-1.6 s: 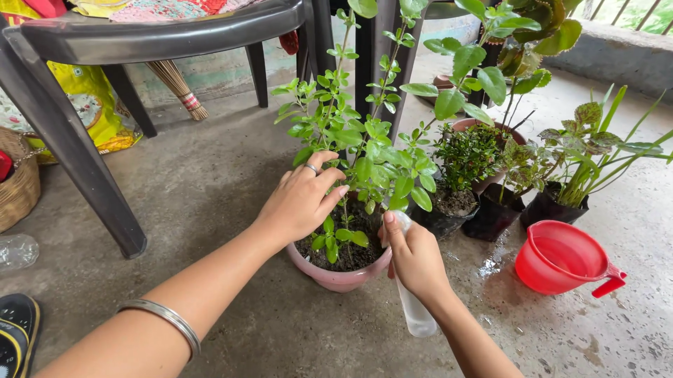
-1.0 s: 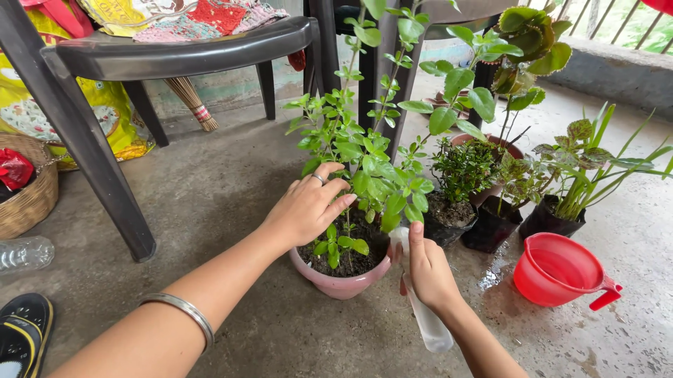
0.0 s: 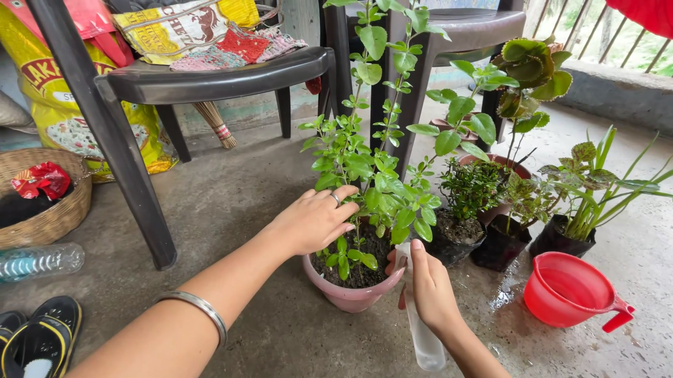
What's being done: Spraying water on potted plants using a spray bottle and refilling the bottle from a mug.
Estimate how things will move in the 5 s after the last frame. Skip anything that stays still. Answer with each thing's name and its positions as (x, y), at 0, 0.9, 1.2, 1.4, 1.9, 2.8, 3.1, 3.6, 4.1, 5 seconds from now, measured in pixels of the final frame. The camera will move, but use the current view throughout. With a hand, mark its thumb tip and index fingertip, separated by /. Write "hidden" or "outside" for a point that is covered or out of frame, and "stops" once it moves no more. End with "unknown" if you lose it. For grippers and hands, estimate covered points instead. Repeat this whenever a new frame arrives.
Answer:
clear plastic spray bottle: (419, 311) (393, 329) (412, 322) (423, 307) (429, 304) (435, 308) (434, 303) (431, 310) (430, 312) (405, 326)
left hand: (350, 228)/(352, 211) (327, 226)/(346, 209) (328, 227)/(347, 210) (329, 228)/(348, 210) (329, 229)/(349, 208) (325, 223)/(351, 205) (328, 223)/(351, 205) (326, 224)/(351, 206) (336, 221)/(350, 196) (335, 172)/(301, 159)
right hand: (419, 241)/(391, 264) (370, 271)/(370, 304) (396, 248)/(384, 284) (418, 236)/(394, 263) (411, 235)/(399, 270) (412, 238)/(408, 273) (404, 233)/(402, 255) (383, 252)/(402, 276) (381, 261)/(403, 288) (375, 279)/(400, 272)

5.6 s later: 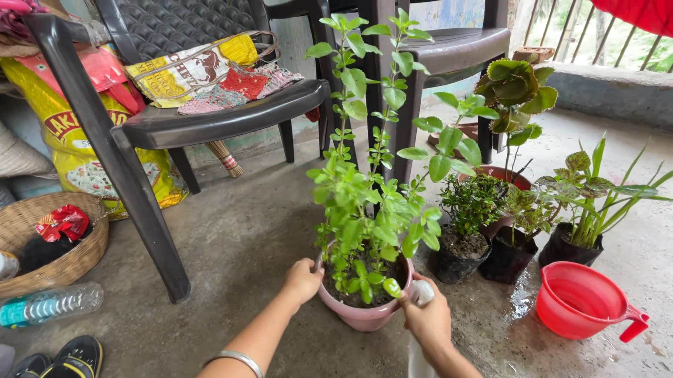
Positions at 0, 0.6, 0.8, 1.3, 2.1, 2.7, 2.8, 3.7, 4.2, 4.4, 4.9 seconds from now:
clear plastic spray bottle: (422, 338) (439, 323) (428, 346) (438, 323) (433, 326) (401, 297) (401, 301) (423, 331) (420, 324) (417, 321) (411, 321)
pink pot with tall leafy green plant: (364, 282) (375, 278) (377, 278) (363, 275) (373, 281) stops
left hand: (321, 269)/(312, 263) (343, 282)/(341, 292) (345, 283)/(343, 292) (352, 298)/(349, 306) (369, 291)/(358, 291) (409, 336)/(408, 317) (408, 333)/(410, 317) (348, 269)/(346, 258) (347, 267)/(346, 259) (346, 268)/(344, 264) (347, 267)/(343, 268)
right hand: (401, 295)/(413, 277) (422, 272)/(428, 268) (409, 294)/(425, 271) (412, 279)/(416, 257) (386, 283)/(398, 289) (395, 257)/(396, 253) (401, 264)/(392, 257) (405, 270)/(385, 289) (399, 263)/(382, 290) (395, 261)/(385, 294) (389, 262)/(376, 290)

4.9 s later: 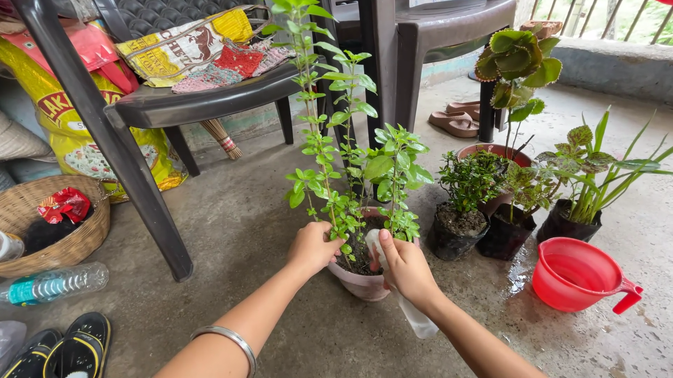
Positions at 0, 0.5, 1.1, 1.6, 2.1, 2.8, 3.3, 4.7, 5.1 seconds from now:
clear plastic spray bottle: (404, 287) (413, 290) (409, 291) (408, 294) (401, 284) (396, 278) (404, 289) (406, 288) (394, 275)
left hand: (343, 240)/(340, 240) (342, 240)/(339, 240) (346, 234)/(340, 241) (345, 230)/(339, 249) (340, 227)/(336, 250) (344, 230)/(336, 254) (345, 229)/(335, 251) (341, 232)/(332, 254) (340, 233)/(336, 250)
right hand: (383, 232)/(371, 260) (389, 233)/(381, 266) (406, 228)/(381, 250) (407, 230)/(381, 259) (399, 225)/(380, 261) (386, 222)/(372, 248) (389, 227)/(379, 261) (393, 229)/(375, 249) (381, 223)/(374, 253)

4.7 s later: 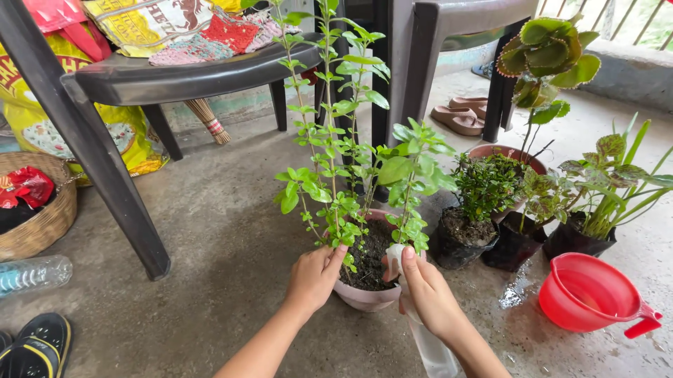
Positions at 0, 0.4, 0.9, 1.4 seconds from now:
clear plastic spray bottle: (421, 320) (407, 304) (411, 308) (434, 320)
right hand: (408, 249)/(384, 269) (395, 241)/(382, 274) (395, 245)/(385, 276) (436, 251)/(415, 281)

